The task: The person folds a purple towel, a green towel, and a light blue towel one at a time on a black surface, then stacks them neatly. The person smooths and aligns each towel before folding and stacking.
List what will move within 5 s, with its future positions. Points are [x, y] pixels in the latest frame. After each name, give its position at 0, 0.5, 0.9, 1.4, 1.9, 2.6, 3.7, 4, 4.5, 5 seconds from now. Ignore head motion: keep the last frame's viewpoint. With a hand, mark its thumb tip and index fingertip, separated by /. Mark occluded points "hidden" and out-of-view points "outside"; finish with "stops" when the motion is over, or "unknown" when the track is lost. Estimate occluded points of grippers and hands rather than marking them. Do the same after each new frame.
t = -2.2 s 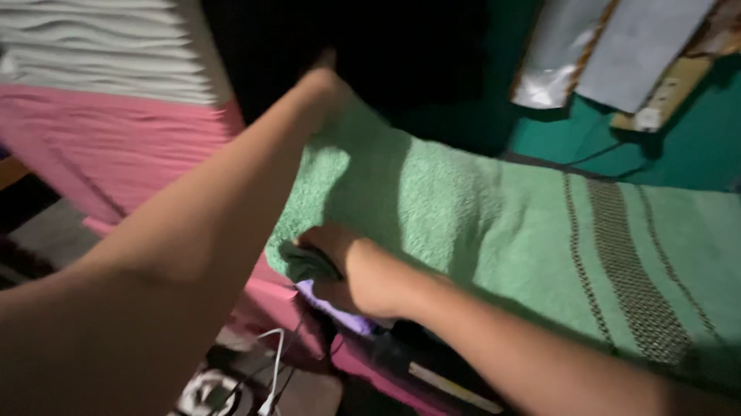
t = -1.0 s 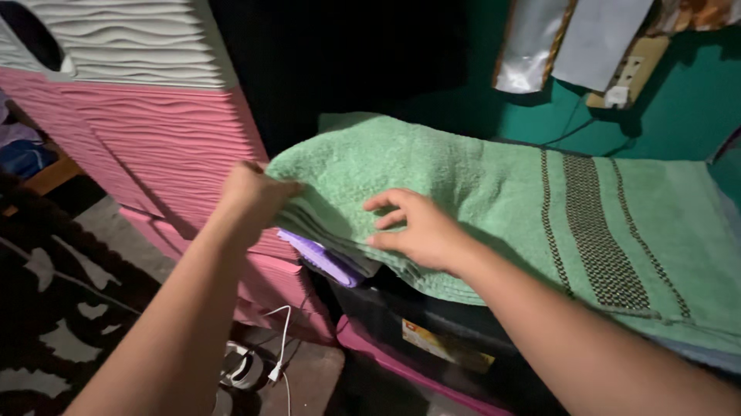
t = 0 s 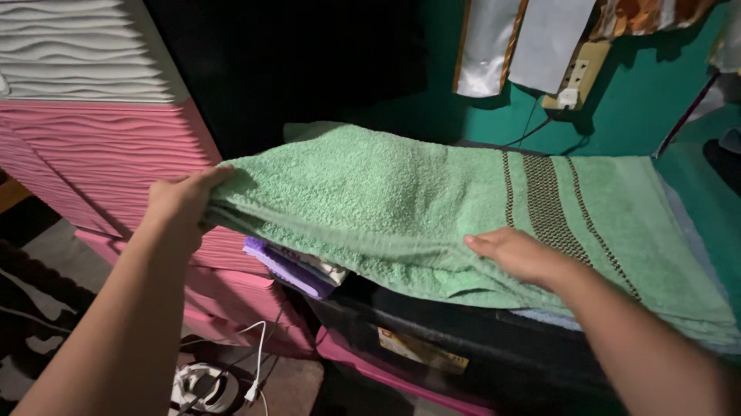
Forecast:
green towel with dark stripes: [452, 220] [460, 215] [480, 238] [510, 233] [534, 222] [559, 227] [571, 222] [577, 222] [573, 218] [576, 235]
left hand: [228, 169]/[222, 183] [254, 163]/[252, 175] [444, 229]/[449, 199] [468, 247]/[471, 212] [474, 254]/[479, 240] [577, 257]/[523, 201] [561, 278]/[577, 236] [590, 277]/[598, 241] [475, 239]/[440, 233] [512, 223]/[497, 250]
right hand: [464, 240]/[470, 244] [425, 295]/[431, 241] [486, 147]/[439, 169] [472, 167]/[474, 148] [608, 232]/[618, 228] [546, 175]/[531, 170] [681, 200]/[681, 200] [695, 192]/[698, 186] [663, 236]/[692, 233] [679, 244]/[703, 258]

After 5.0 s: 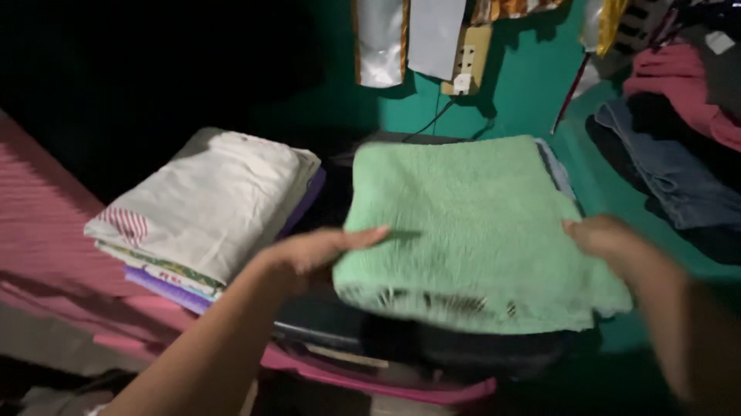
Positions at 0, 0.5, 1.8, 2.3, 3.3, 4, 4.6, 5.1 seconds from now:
green towel with dark stripes: [469, 225] [419, 240] [398, 203] [425, 257] [166, 220] [153, 217] stops
light blue patterned towel: [556, 173] [556, 173] [556, 173] [556, 173] [556, 173] [455, 185] [416, 262] [423, 266]
left hand: [383, 232]/[389, 254] [342, 170]/[382, 181] [325, 195]/[361, 218] [365, 195]/[413, 225] [247, 193]/[222, 159] [406, 255]/[367, 189] [339, 157]/[354, 160] [373, 229]/[367, 172]
right hand: [564, 220]/[588, 228] [544, 199]/[534, 234] [459, 166]/[446, 153] [495, 211]/[480, 214] [342, 255]/[347, 241] [551, 57]/[530, 67] [402, 220]/[417, 215] [460, 150]/[456, 147]

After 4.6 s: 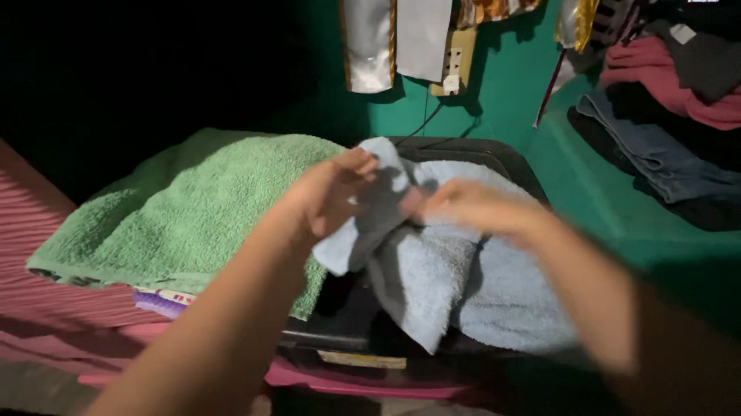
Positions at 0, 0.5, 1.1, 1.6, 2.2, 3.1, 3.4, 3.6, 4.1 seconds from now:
light blue patterned towel: [457, 248] [472, 250] [476, 247] [428, 207] [317, 220] [349, 244] [335, 251] [322, 263] [328, 231]
left hand: [355, 159]/[367, 162] [393, 226]/[381, 172] [420, 247]/[406, 163] [321, 28]/[340, 32] [134, 154]/[138, 178] [155, 183]/[122, 148] [165, 189]/[157, 156] [154, 169]/[141, 168] [127, 234]/[131, 225]
right hand: [422, 216]/[432, 212] [473, 145]/[469, 142] [464, 159]/[454, 152] [478, 232]/[484, 193] [489, 198]/[530, 176] [542, 236]/[542, 216] [341, 228]/[348, 205] [252, 201]/[240, 148] [346, 85]/[342, 99]

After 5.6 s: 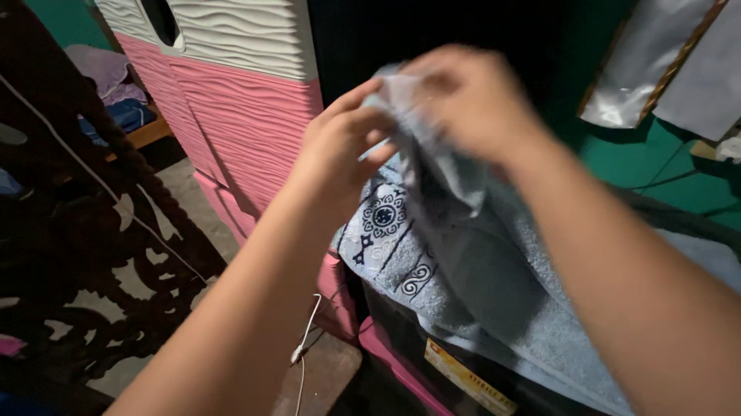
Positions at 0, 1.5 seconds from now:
light blue patterned towel: [498, 266] [555, 263]
left hand: [379, 120]/[377, 83] [425, 88]/[428, 92]
right hand: [419, 102]/[412, 79] outside

